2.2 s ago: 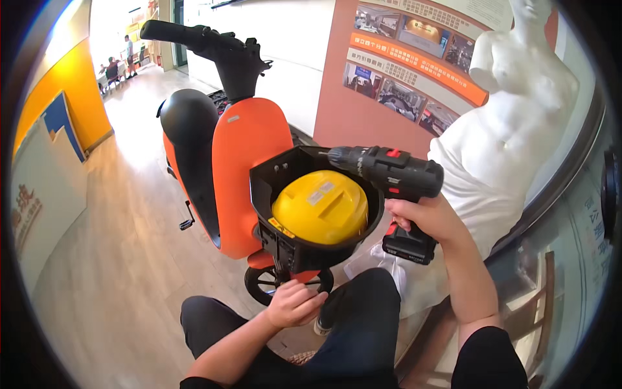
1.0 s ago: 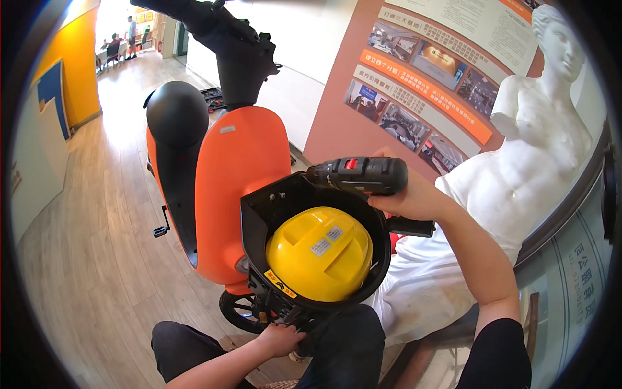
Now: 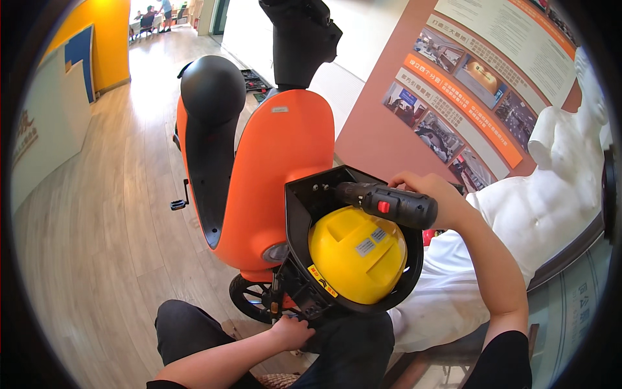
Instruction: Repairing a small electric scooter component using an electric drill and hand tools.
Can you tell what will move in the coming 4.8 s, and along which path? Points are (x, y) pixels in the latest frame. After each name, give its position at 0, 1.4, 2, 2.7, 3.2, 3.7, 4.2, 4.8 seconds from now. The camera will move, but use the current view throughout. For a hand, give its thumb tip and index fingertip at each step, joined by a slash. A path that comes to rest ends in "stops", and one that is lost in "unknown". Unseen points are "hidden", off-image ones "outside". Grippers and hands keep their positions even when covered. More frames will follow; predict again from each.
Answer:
black cordless drill: (391, 204) (390, 209) (387, 210) (460, 231) (460, 256) (392, 211) (392, 203) (403, 198)
right hand: (404, 214)/(395, 189) (402, 219)/(395, 194) (401, 225)/(395, 204) (444, 265)/(445, 246) (440, 290)/(440, 262) (406, 220)/(409, 195) (399, 227)/(412, 194) (404, 225)/(406, 192)

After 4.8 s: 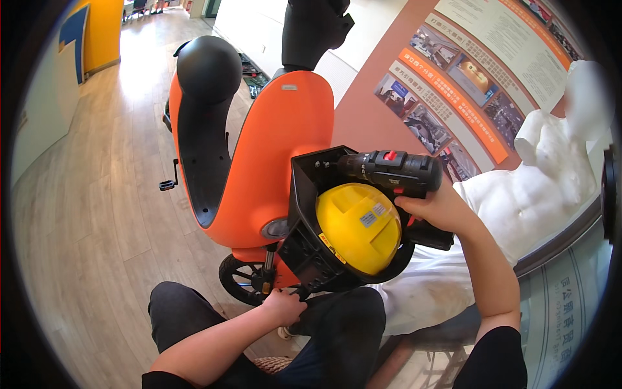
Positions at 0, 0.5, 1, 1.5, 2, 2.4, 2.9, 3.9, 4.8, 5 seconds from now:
black cordless drill: (400, 178) (386, 183) (387, 186) (384, 193) (384, 193) (386, 193) (388, 190) stops
right hand: (401, 203)/(403, 172) (395, 204)/(396, 181) (394, 204)/(390, 183) (394, 204)/(388, 186) (392, 206)/(389, 188) (392, 207)/(388, 189) (394, 207)/(389, 190) (395, 208)/(392, 193) stops

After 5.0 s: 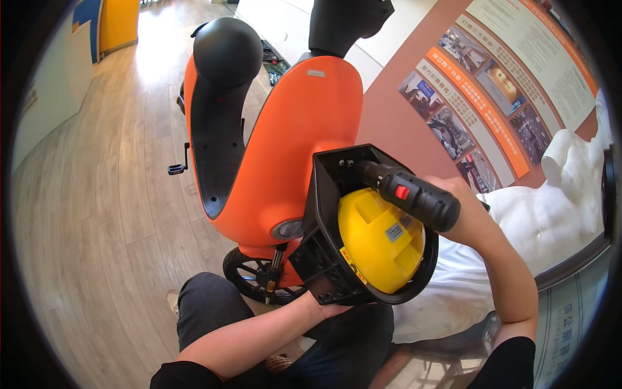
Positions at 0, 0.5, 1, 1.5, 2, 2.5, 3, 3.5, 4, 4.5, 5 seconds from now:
black cordless drill: (411, 194) (410, 196) (462, 211) (478, 245) (491, 246) (460, 207) (440, 197) (444, 226) (478, 231) (410, 178) (393, 197)
left hand: (349, 257)/(368, 256) (350, 259)/(369, 256) (339, 261)/(358, 260) (312, 257)/(340, 259) (267, 280)/(294, 284) (277, 300)/(313, 287) (363, 298)/(337, 310) (344, 280)/(327, 271) (314, 314)/(265, 311) (359, 314)/(322, 324) (358, 326)/(338, 338)
right hand: (420, 215)/(420, 199) (418, 217)/(419, 200) (460, 229)/(464, 212) (460, 254)/(465, 252) (472, 244)/(477, 237) (459, 234)/(459, 218) (452, 211)/(442, 189) (458, 236)/(444, 209) (487, 242)/(479, 223) (417, 191)/(413, 174) (402, 209)/(397, 191)

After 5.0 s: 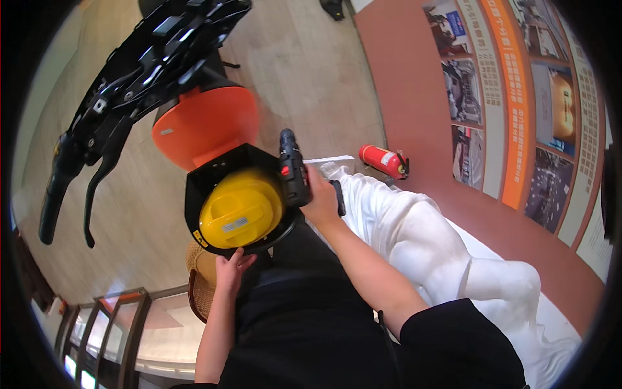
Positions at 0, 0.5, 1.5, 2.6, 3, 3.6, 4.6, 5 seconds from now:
black cordless drill: (294, 171) (299, 168) (291, 208) (262, 205) (252, 203) (250, 204) (250, 201) (257, 205)
left hand: (241, 248)/(234, 248) (243, 247)/(242, 245) (251, 252)/(244, 242) (214, 174)/(218, 167) (209, 177)/(213, 174) (208, 178)/(213, 175) (233, 157)/(236, 163) (236, 155)/(241, 157)
right hand: (295, 186)/(303, 164) (301, 182)/(306, 165) (283, 235)/(285, 226) (287, 220)/(283, 204) (278, 218)/(274, 201) (275, 221)/(267, 201) (279, 222)/(270, 198) (283, 218)/(273, 196)

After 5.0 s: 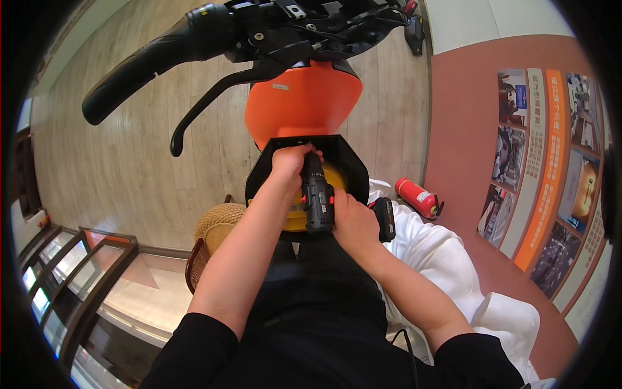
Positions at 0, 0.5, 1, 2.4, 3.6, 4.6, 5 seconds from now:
left hand: (311, 142)/(313, 146) (307, 142)/(309, 144) (306, 141)/(310, 143) (305, 143)/(311, 144) (305, 142)/(311, 145) (299, 143)/(308, 143) (298, 142)/(306, 141)

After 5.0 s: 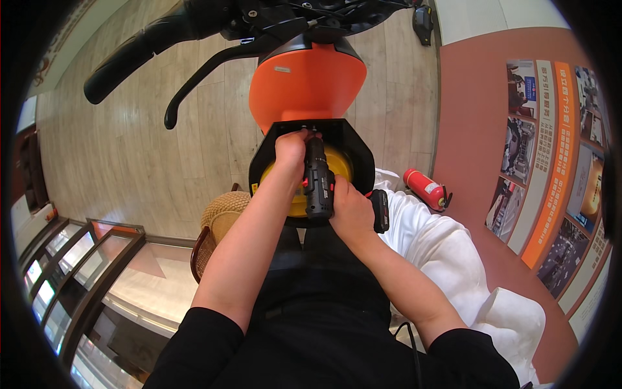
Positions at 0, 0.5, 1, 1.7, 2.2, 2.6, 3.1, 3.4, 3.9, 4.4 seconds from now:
left hand: (303, 128)/(312, 127) (304, 128)/(313, 128) (292, 129)/(298, 132) (293, 128)/(298, 131) (292, 127)/(298, 130) (292, 127)/(299, 130) (293, 127)/(299, 130) (293, 129)/(299, 132) (316, 181)/(317, 188) (321, 180)/(317, 182)

